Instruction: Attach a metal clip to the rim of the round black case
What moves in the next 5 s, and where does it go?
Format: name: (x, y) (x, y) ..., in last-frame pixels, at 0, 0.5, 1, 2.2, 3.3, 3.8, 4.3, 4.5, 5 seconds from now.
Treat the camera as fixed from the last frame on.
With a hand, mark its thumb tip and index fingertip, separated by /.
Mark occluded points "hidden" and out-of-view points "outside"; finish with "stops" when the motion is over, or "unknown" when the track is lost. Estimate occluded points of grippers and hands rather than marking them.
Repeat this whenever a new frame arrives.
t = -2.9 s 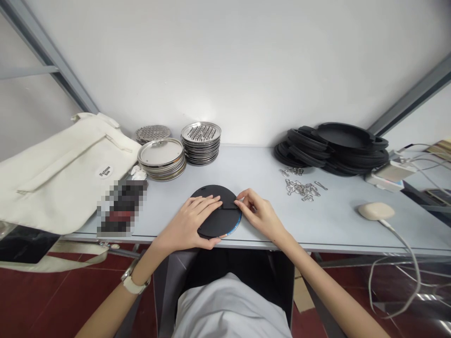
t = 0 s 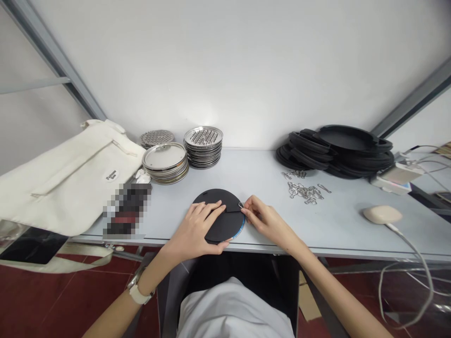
round black case: (219, 215) (221, 215) (220, 217) (231, 212) stops
small metal clip: (241, 207) (243, 204) (230, 189) (234, 183) stops
left hand: (223, 242)/(227, 207) (213, 245)/(222, 216) (245, 230)/(231, 218) (237, 203)/(237, 185) (237, 203)/(240, 181) (237, 203)/(238, 183) stops
right hand: (244, 209)/(247, 214) (251, 206)/(249, 210) (230, 189)/(232, 193) (236, 182)/(241, 188) (243, 188)/(244, 188) (241, 186)/(243, 188) (240, 187)/(243, 190) (240, 187)/(245, 191) (239, 186)/(246, 194)

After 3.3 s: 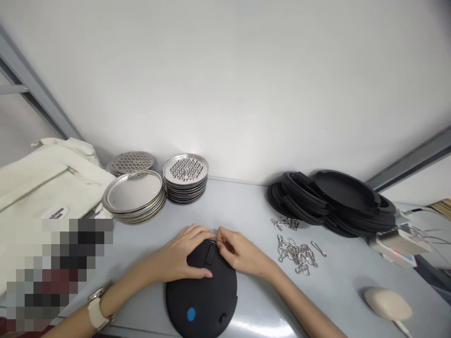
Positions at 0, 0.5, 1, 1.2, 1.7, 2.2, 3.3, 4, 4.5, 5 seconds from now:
left hand: (211, 275)/(219, 239) (210, 275)/(216, 241) (210, 283)/(218, 247) (211, 282)/(219, 248) (210, 281)/(218, 246) (210, 281)/(217, 249) (210, 279)/(201, 259) (211, 281)/(201, 259) (209, 284)/(207, 257) (206, 285)/(215, 245)
right hand: (222, 247)/(223, 248) (219, 245)/(222, 249) (219, 247)/(222, 252) (218, 248)/(223, 255) (218, 245)/(225, 257) (218, 245)/(224, 257) (217, 245)/(224, 258) (217, 245)/(222, 258) (218, 246)/(226, 261) (218, 248)/(227, 260)

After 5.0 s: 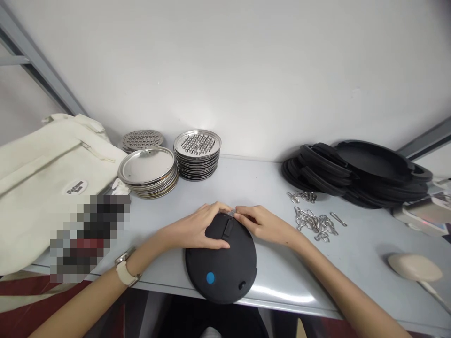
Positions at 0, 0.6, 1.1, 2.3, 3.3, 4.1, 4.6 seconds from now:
round black case: (221, 256) (222, 247) (221, 248) (221, 248) (222, 243) stops
small metal clip: (232, 212) (233, 199) (229, 200) (226, 207) stops
left hand: (227, 248)/(233, 213) (228, 233)/(225, 209) (222, 193)/(214, 206) (226, 205)/(225, 206) (229, 206)/(227, 206) (225, 200)/(226, 202) (226, 203)/(227, 205)
right hand: (236, 216)/(245, 227) (238, 203)/(238, 211) (236, 206)/(236, 212) (222, 235)/(222, 203) (223, 229)/(225, 208) stops

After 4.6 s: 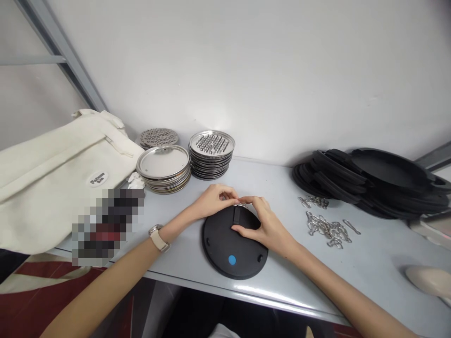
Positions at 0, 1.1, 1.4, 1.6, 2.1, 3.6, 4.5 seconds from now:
left hand: (239, 202)/(239, 204) (241, 201)/(239, 203) (241, 201)/(238, 203) (241, 202)/(238, 204) (244, 203)/(238, 204) (246, 204)/(239, 205) (242, 197)/(235, 193)
right hand: (236, 227)/(239, 204) (236, 227)/(239, 205) (235, 227)/(239, 207) (236, 226)/(242, 212) (236, 225)/(245, 216) (235, 227)/(247, 219) (248, 207)/(242, 202)

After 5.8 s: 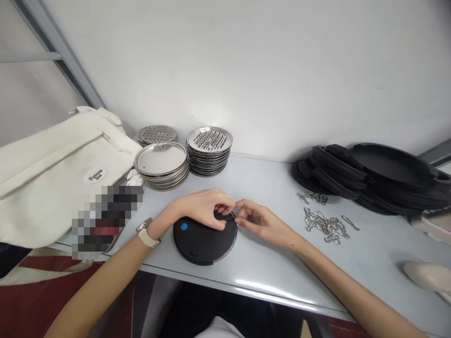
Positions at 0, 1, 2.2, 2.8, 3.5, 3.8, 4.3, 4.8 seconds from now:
left hand: (223, 224)/(221, 216) (225, 223)/(218, 216) (226, 224)/(224, 220) (226, 226)/(229, 212) (226, 223)/(229, 217) (227, 223)/(233, 213) (228, 214)/(230, 217) (228, 214)/(235, 217)
right hand: (238, 220)/(232, 212) (238, 229)/(232, 216) (237, 228)/(229, 214) (237, 228)/(232, 219) (238, 228)/(240, 224) (239, 222)/(241, 222) (239, 219)/(242, 221) (238, 217)/(240, 221)

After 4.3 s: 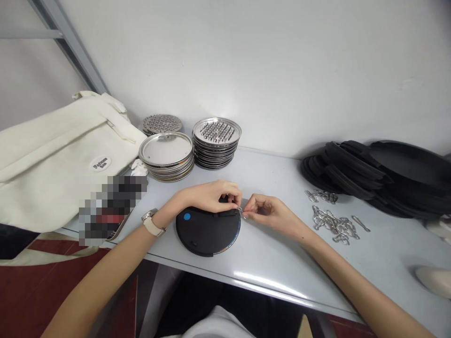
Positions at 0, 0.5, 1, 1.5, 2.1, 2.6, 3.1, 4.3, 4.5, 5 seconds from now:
small metal clip: (241, 212) (243, 215) (241, 216) (240, 212) (234, 202) (237, 208) (237, 209) (238, 209) (237, 208) (237, 204)
left hand: (235, 209)/(237, 211) (234, 208)/(241, 211) (237, 215)/(242, 213) (236, 211)/(238, 211) (233, 220)/(247, 212) (234, 220)/(246, 214) stops
right hand: (246, 214)/(248, 216) (245, 212)/(246, 216) (243, 216)/(247, 223) (243, 217)/(247, 224) (242, 214)/(251, 225) (241, 218)/(250, 225) stops

